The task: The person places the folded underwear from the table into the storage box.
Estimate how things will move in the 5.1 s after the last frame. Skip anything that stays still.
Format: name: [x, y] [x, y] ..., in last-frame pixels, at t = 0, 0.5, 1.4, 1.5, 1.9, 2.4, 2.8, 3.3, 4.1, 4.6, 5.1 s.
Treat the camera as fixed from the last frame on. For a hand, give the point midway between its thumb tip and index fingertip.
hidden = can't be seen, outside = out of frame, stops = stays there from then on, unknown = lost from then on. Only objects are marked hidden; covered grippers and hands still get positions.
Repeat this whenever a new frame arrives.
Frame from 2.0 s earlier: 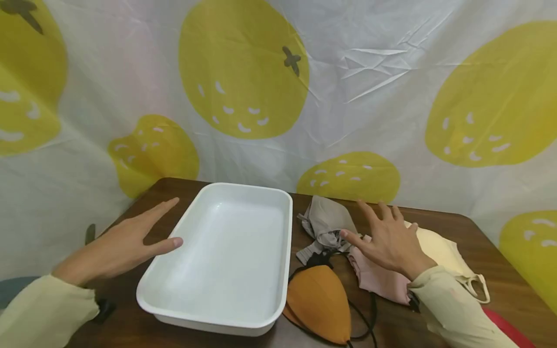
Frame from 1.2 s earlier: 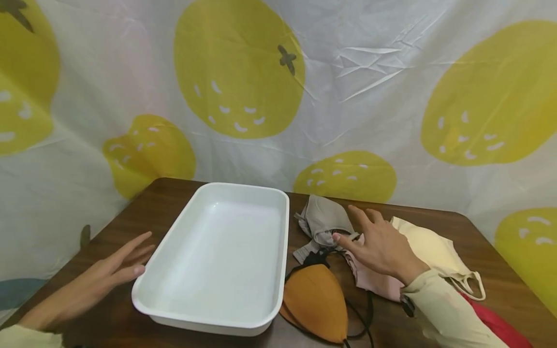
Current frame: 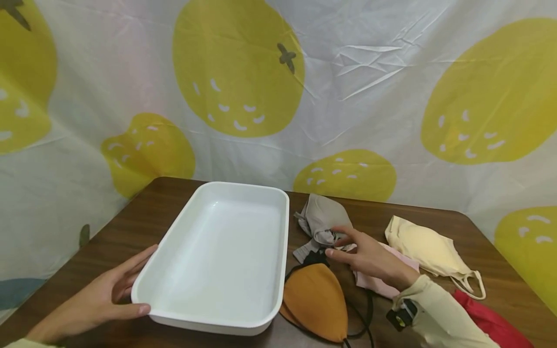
orange bra with black straps: [315, 301] [315, 301] [315, 301] [315, 301] [317, 301] [316, 303] [318, 302] [319, 298] [325, 286] [326, 275] [329, 262]
right hand: [327, 235] [327, 245] [322, 261] [321, 262] [319, 264] [318, 265] [316, 258] [316, 262] [321, 248] [321, 237] [323, 226]

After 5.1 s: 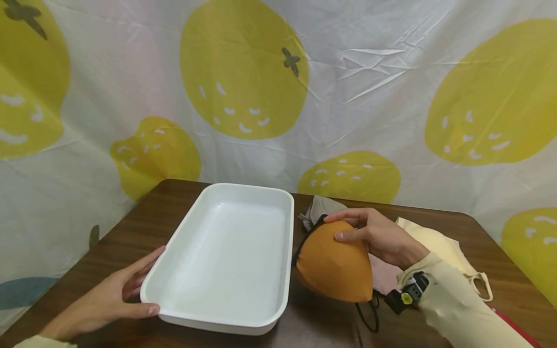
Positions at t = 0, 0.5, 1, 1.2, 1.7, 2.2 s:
orange bra with black straps: [334, 261] [326, 250] [309, 236] [301, 230] [281, 216] [264, 207]
right hand: [328, 226] [326, 216] [313, 202] [308, 194] [294, 183] [281, 177]

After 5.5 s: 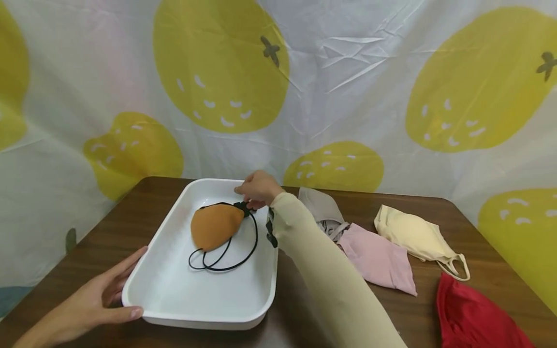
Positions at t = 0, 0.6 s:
right hand: [243, 191] [272, 178]

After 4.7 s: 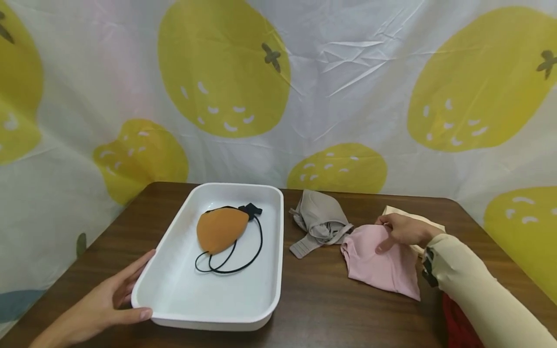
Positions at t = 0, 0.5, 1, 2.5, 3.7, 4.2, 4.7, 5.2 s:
folded pink bra: [381, 259] [382, 259] [382, 259] [382, 251] [362, 238] [353, 236] [334, 231] [310, 228]
right hand: [373, 240] [371, 239] [367, 232] [367, 224] [353, 211] [346, 208] [332, 202] [310, 200]

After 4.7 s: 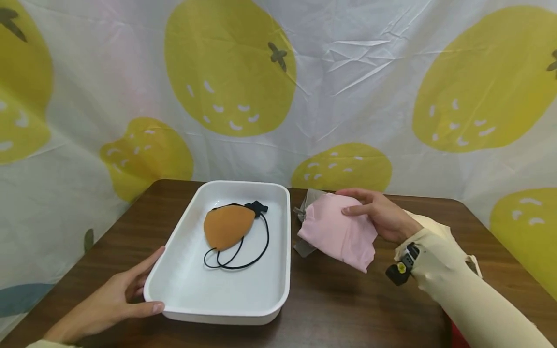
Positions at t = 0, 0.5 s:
folded pink bra: [339, 230] [315, 227]
right hand: [337, 201] [315, 198]

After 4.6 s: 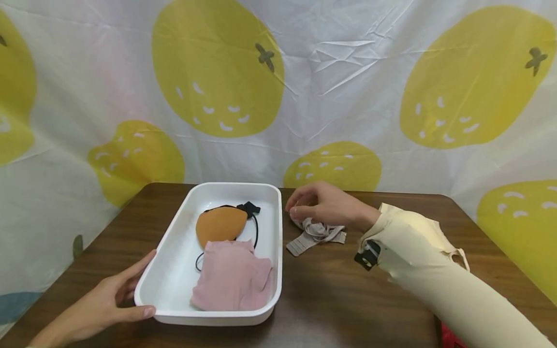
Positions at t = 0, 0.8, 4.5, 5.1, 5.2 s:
folded red bra: [452, 335] [452, 335] hidden [443, 272] [438, 268]
right hand: [292, 210] [355, 222] unknown

